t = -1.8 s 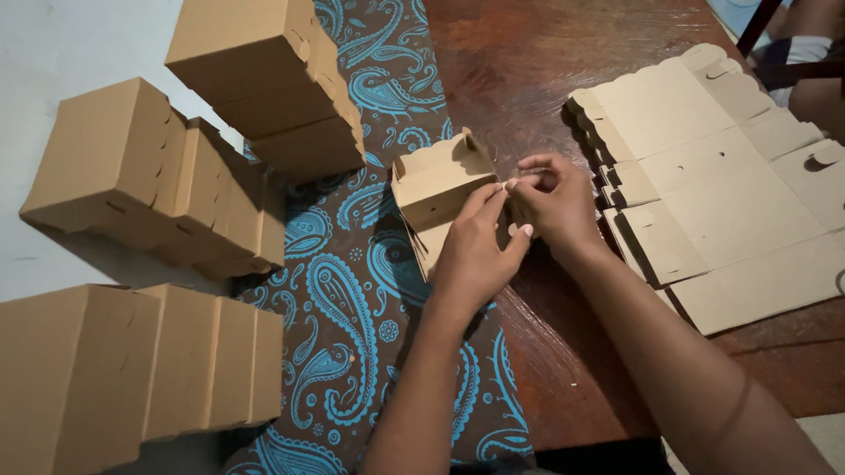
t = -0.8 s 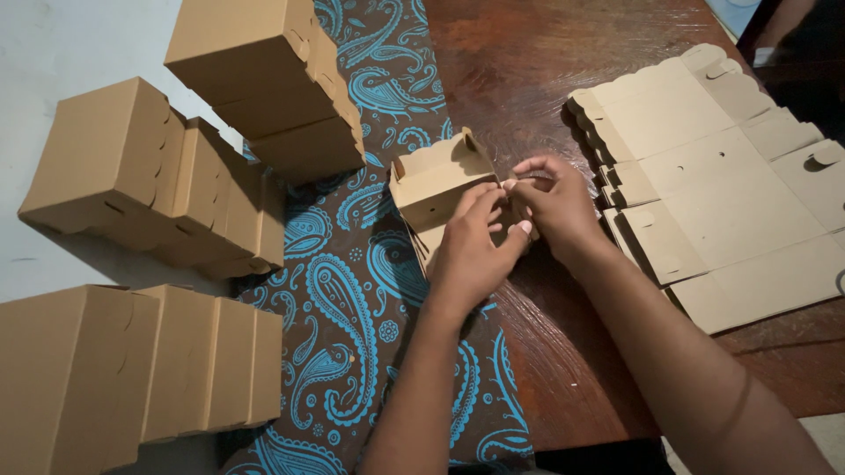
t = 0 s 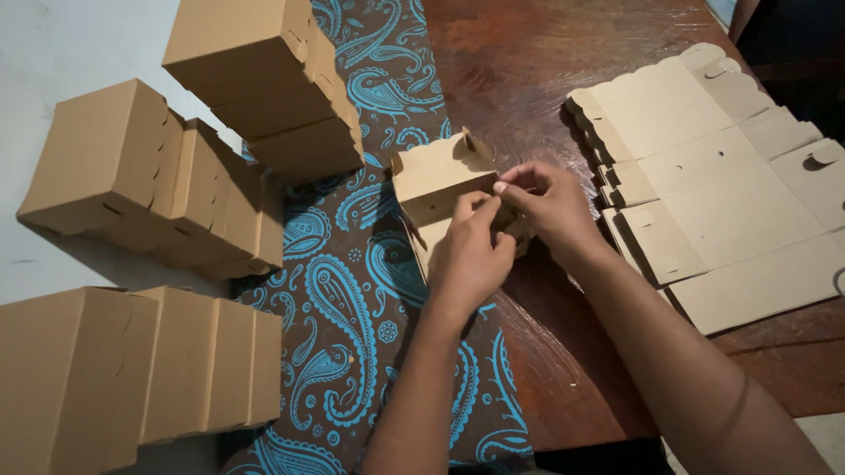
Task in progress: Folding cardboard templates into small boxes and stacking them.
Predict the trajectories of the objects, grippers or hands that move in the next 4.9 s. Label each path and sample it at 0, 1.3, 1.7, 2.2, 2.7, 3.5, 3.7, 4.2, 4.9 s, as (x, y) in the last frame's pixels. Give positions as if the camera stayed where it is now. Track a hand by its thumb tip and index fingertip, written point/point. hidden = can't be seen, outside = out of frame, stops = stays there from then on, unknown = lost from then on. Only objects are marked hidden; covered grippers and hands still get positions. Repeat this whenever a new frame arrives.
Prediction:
small brown cardboard box: (449, 205) (489, 182) (515, 196) (521, 196) (527, 196) (527, 193) (524, 201) (507, 212) (499, 201)
left hand: (505, 238)/(501, 204) (441, 195)/(434, 185) (462, 205)/(455, 187) (469, 197)/(454, 180) (475, 200)/(457, 185) (472, 199)/(468, 184) (476, 203)/(469, 186) (468, 224)/(459, 208) (457, 202)/(433, 191)
right hand: (497, 190)/(498, 178) (519, 182)/(515, 145) (478, 208)/(472, 186) (483, 210)/(481, 192) (483, 211)/(479, 189) (483, 209)/(478, 190) (478, 217)/(470, 197) (534, 172)/(526, 160) (527, 168)/(563, 111)

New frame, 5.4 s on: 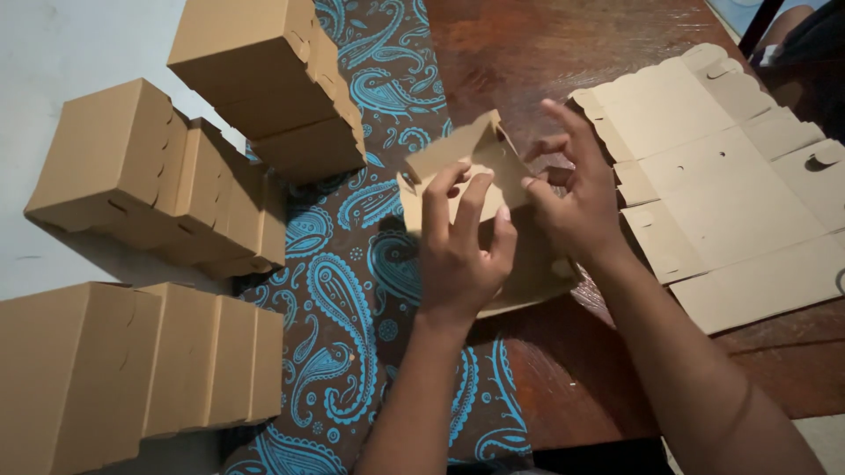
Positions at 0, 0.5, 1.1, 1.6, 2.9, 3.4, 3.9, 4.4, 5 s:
small brown cardboard box: (496, 214) (489, 221) (489, 230) (496, 230) (478, 229) (473, 225) (510, 220) (518, 216) (535, 212)
left hand: (499, 207)/(491, 172) (518, 214)/(512, 165) (526, 225)/(523, 176) (532, 228)/(528, 181) (500, 201)/(500, 192) (498, 209)/(494, 184) (451, 196)/(430, 156) (436, 181)/(423, 170) (465, 190)/(459, 181)
right hand: (540, 183)/(550, 97) (537, 181)/(521, 156) (540, 156)/(539, 143) (549, 150)/(540, 146) (508, 186)/(522, 160) (497, 196)/(503, 172) (570, 158)/(564, 118) (563, 158)/(591, 101) (484, 196)/(485, 179)

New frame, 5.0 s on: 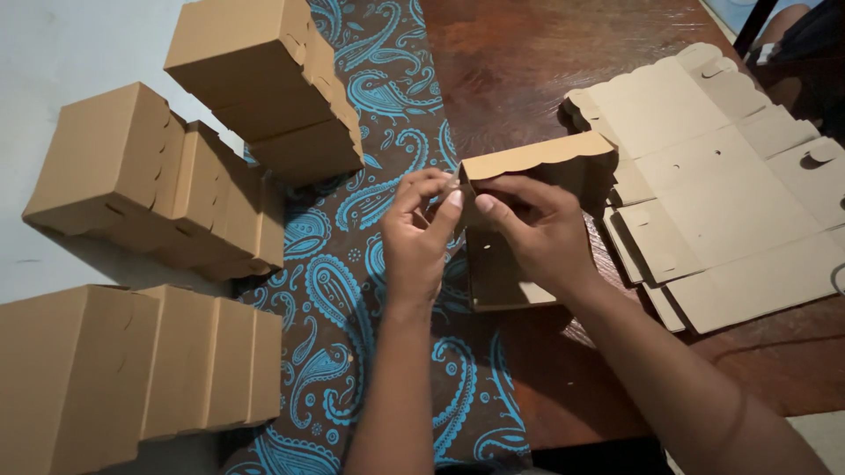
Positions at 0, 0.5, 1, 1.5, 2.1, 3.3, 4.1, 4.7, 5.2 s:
small brown cardboard box: (531, 214) (540, 214) (539, 214) (527, 209) (485, 214) (474, 193) (462, 160) (429, 155) (416, 119)
left hand: (461, 192)/(455, 184) (470, 198)/(467, 193) (467, 200)/(467, 201) (448, 203)/(437, 207) (409, 216)/(405, 187) (433, 246)/(432, 185) (449, 200)/(424, 159) (454, 198)/(440, 212) (474, 208)/(451, 167)
right hand: (480, 198)/(481, 181) (484, 196)/(488, 182) (482, 201)/(485, 184) (477, 217)/(469, 201) (545, 173)/(529, 143) (537, 215)/(511, 167) (510, 204)/(510, 150) (476, 220)/(472, 149) (490, 195)/(520, 123)

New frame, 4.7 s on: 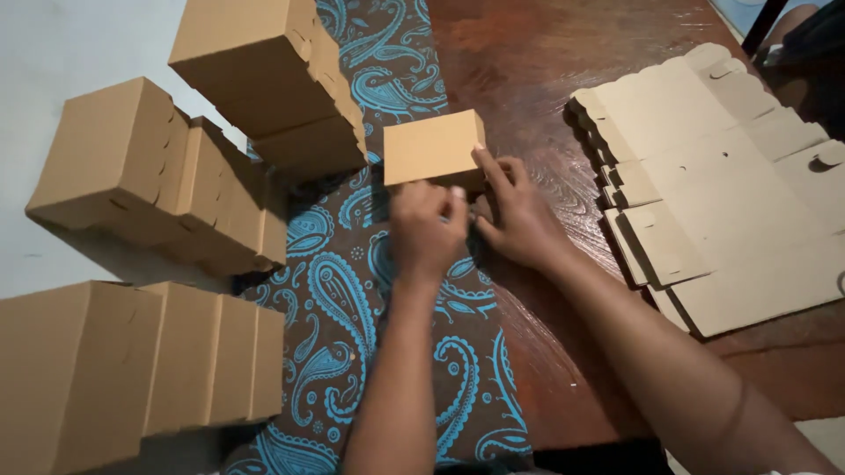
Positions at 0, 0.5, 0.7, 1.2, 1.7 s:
small brown cardboard box: (434, 153) (423, 116) stops
left hand: (459, 196)/(445, 210) (478, 207)/(456, 166) (482, 209)/(458, 160) (486, 216)/(468, 174) (495, 243)/(468, 195)
right hand: (480, 219)/(477, 148) (495, 194)/(527, 122) (492, 194)/(522, 123) (489, 196)/(514, 127) (544, 176)/(534, 157)

